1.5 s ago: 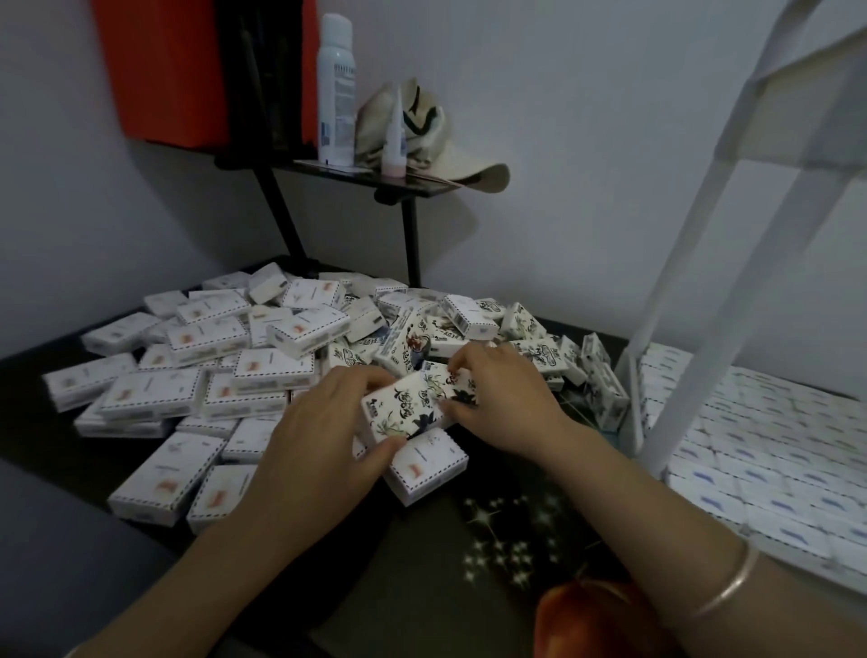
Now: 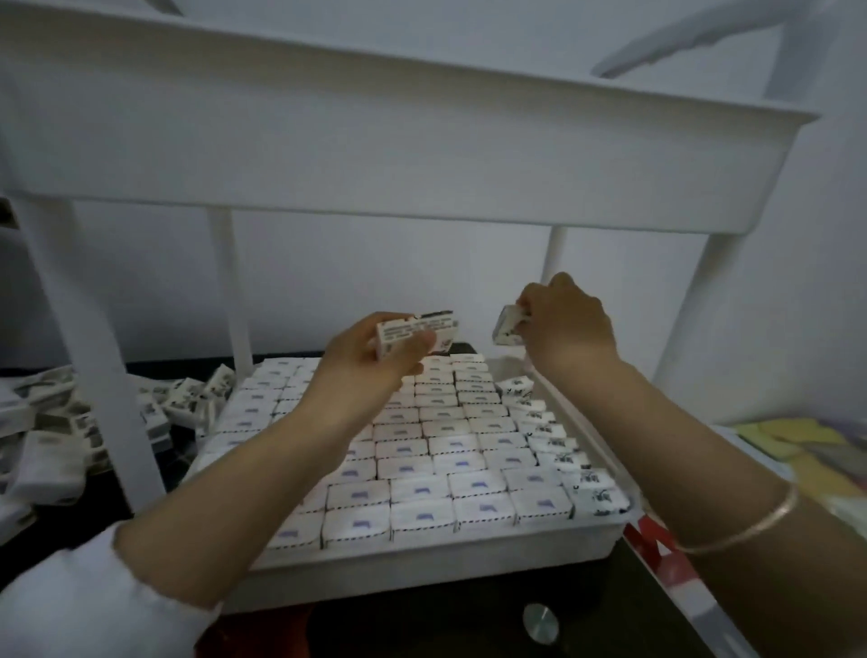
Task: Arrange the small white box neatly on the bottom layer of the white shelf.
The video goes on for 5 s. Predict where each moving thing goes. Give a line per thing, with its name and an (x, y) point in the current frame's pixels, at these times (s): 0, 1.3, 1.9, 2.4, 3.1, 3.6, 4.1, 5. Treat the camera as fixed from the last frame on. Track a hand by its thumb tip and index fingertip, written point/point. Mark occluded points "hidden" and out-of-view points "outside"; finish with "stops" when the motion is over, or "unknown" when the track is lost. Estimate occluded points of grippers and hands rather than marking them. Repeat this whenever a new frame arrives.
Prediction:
white pack with dark floral print: (417, 334) (509, 342) (514, 380) (527, 386) (526, 396) hidden hidden hidden
white pack with ink illustration: (509, 324) (505, 383) (521, 395) (521, 395) hidden hidden hidden hidden
left hand: (432, 326)/(428, 322) (497, 343)/(495, 321) (504, 362)/(507, 367) (509, 364)/(512, 377) (532, 378)/(504, 396) (475, 332)/(484, 337) outside/(13, 626) outside
right hand: (535, 328)/(526, 310) (500, 376)/(496, 391) (545, 384)/(513, 356) (549, 397)/(544, 404) (529, 410)/(536, 372) (527, 366)/(484, 343) (91, 591)/(6, 635) (107, 460)/(98, 397)

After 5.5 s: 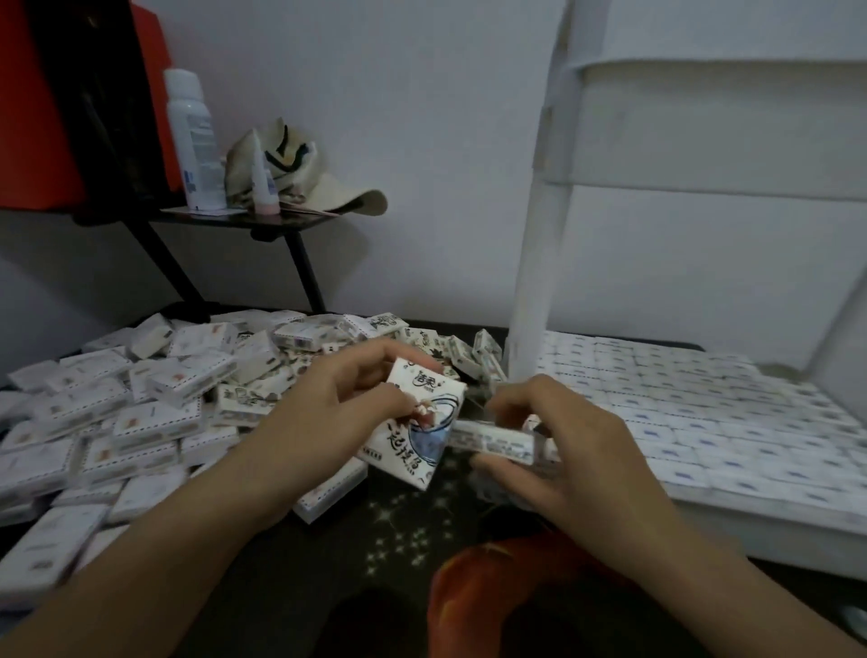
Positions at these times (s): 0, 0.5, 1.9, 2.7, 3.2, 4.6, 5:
white pack with blue figure print: (415, 423) (697, 400) (714, 364) (780, 352) hidden hidden hidden
white pack with grey figure print: (499, 442) outside (779, 379) (780, 380) hidden hidden hidden
white pack with purple illustration: hidden hidden hidden hidden hidden (284, 406) (441, 433)
white pack with blue figure print: hidden hidden hidden hidden hidden (339, 363) (547, 475)
left hand: (410, 392)/(447, 370) (687, 373)/(707, 352) (703, 340)/(721, 323) (766, 345)/(766, 336) (699, 368)/(744, 371) (307, 437)/(300, 349) (477, 488)/(480, 366)
right hand: (468, 459)/(478, 411) outside (805, 374)/(765, 362) (839, 363)/(833, 345) (765, 335)/(752, 325) (361, 375)/(344, 351) (527, 452)/(514, 442)

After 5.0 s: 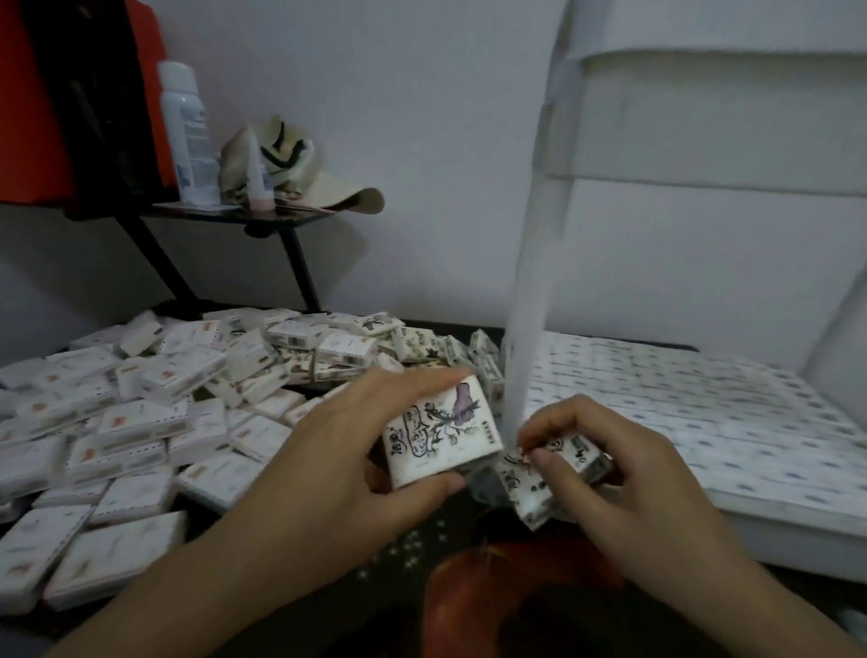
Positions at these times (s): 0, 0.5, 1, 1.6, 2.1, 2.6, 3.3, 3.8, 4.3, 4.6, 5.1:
white pack with purple illustration: (440, 431) (769, 433) (750, 323) (774, 353) (777, 375) (777, 377) hidden hidden hidden hidden hidden
white pack with blue figure print: (549, 475) outside (789, 419) (800, 440) outside (857, 366) (862, 377) (831, 403) hidden hidden hidden
left hand: (476, 489)/(481, 363) (795, 436)/(807, 393) (756, 309)/(727, 281) (784, 349)/(789, 335) (792, 357)/(790, 358) (760, 371)/(760, 355) (839, 410)/(816, 371) (833, 414)/(810, 377) (700, 444)/(707, 461) (440, 440)/(448, 451) (414, 317)/(421, 308)
right hand: (528, 452)/(515, 441) outside (790, 363)/(767, 358) (799, 369)/(767, 376) outside outside (844, 377)/outside outside/(849, 398) (677, 362)/(676, 366) (445, 436)/(430, 423) (464, 397)/(485, 362)

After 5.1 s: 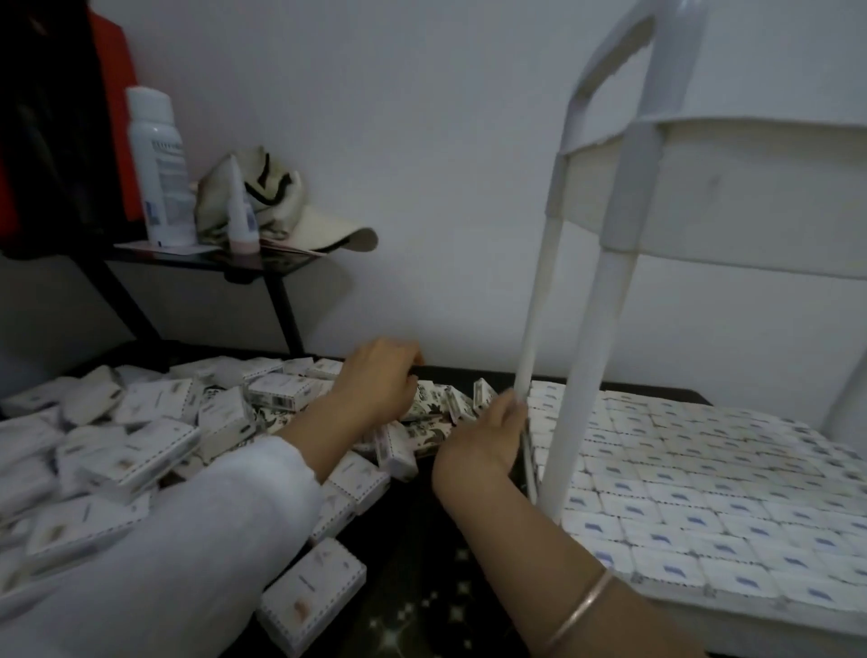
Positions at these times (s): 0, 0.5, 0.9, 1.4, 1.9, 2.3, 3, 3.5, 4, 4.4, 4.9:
white pack with dark blue flower: (424, 399) (429, 401) (443, 485) (784, 549) (773, 500) (774, 503) (805, 496) outside outside hidden hidden
white pack with purple illustration: (429, 434) (456, 428) (505, 587) outside outside outside hidden hidden hidden hidden hidden
left hand: (411, 369)/(417, 358) (425, 415)/(434, 371) (453, 481)/(470, 459) (790, 547)/(811, 482) (777, 493)/(770, 451) (779, 497)/(767, 449) (817, 491)/(789, 459) (768, 491)/(802, 478) (765, 493)/(812, 492) (779, 506)/(853, 526) (364, 567)/(372, 523)
right hand: (467, 459)/(488, 417) (441, 452)/(445, 436) (490, 575)/(477, 530) outside outside outside (841, 485)/(808, 438) outside outside outside/(853, 442) (457, 569)/(430, 472)

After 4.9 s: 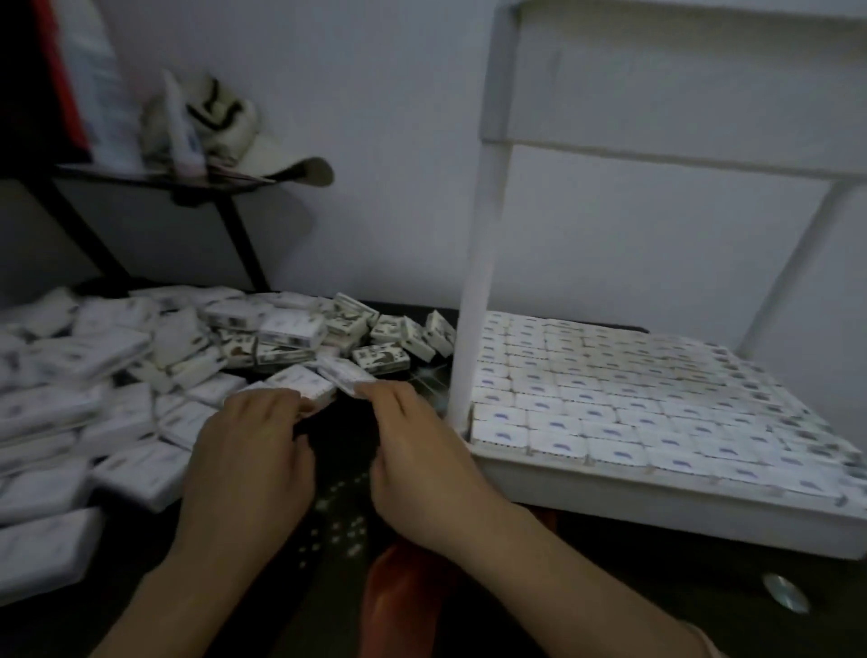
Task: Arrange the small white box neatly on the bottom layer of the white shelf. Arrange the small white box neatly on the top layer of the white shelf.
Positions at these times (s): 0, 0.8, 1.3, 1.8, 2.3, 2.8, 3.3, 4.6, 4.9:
small white box with striped border: hidden (263, 484) (287, 424) outside outside outside stops
small white box with striped border: (345, 374) (370, 429) (413, 442) outside outside outside (583, 12) hidden hidden
small white box with striped border: (303, 387) (303, 387) (303, 387) (303, 387) (303, 387) (303, 387) (303, 387) (316, 408) (311, 467)
small white box with striped border: hidden (64, 497) (64, 497) (64, 497) (64, 497) (64, 497) (64, 497) (64, 497) (92, 496)
left hand: (297, 452)/(306, 419) (269, 487)/(278, 416) (305, 431)/(327, 357) outside outside outside (576, 67)/(543, 65) (50, 535)/(90, 511) (102, 528)/(96, 496)
right hand: (374, 449)/(354, 371) (336, 425)/(366, 376) (374, 428)/(382, 390) outside outside outside outside/(576, 59) (303, 447)/(327, 397) (299, 445)/(317, 411)

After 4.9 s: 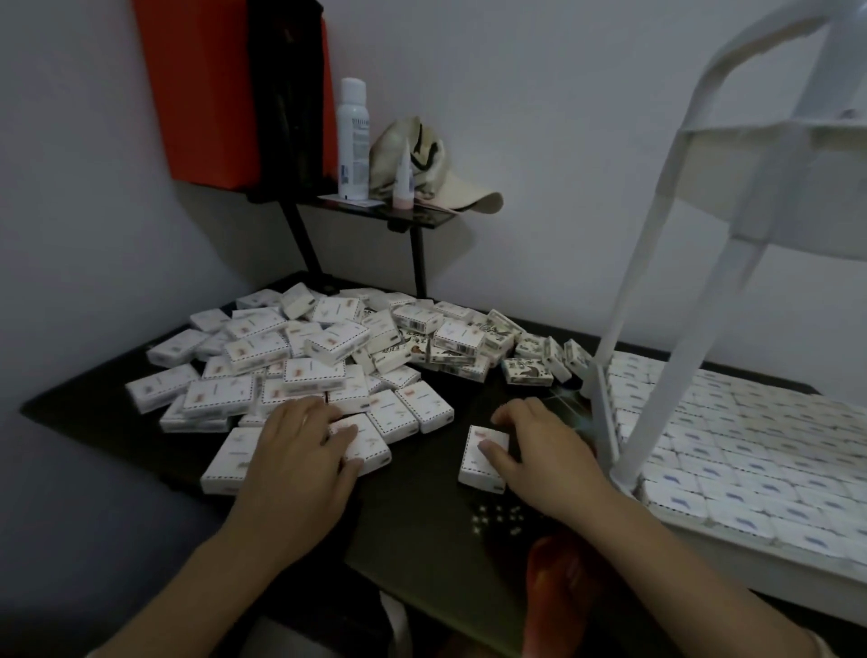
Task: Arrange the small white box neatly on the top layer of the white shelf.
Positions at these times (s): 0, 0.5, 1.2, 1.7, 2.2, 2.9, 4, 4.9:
small white box with striped border: (484, 457) (508, 463) outside (850, 105) (807, 133) (795, 142) hidden hidden
small white box with striped border: (362, 444) (423, 491) (571, 314) outside (847, 53) (788, 128) hidden hidden
small white box with striped border: (389, 415) (389, 415) (389, 415) (389, 415) (389, 415) (389, 415) (403, 420) (446, 460)
small white box with striped border: (284, 475) (284, 475) hidden hidden hidden hidden (312, 472) (379, 490)
left hand: (345, 466)/(339, 442) (431, 485)/(408, 413) (556, 335)/(584, 268) outside (866, 39)/outside (827, 58)/(833, 99) (281, 502)/(293, 474) (375, 499)/(365, 451)
right hand: (478, 438)/(488, 413) (486, 471)/(498, 410) outside (855, 104)/(862, 54) (857, 122)/(834, 125) outside (396, 459)/(396, 414) (440, 464)/(442, 428)

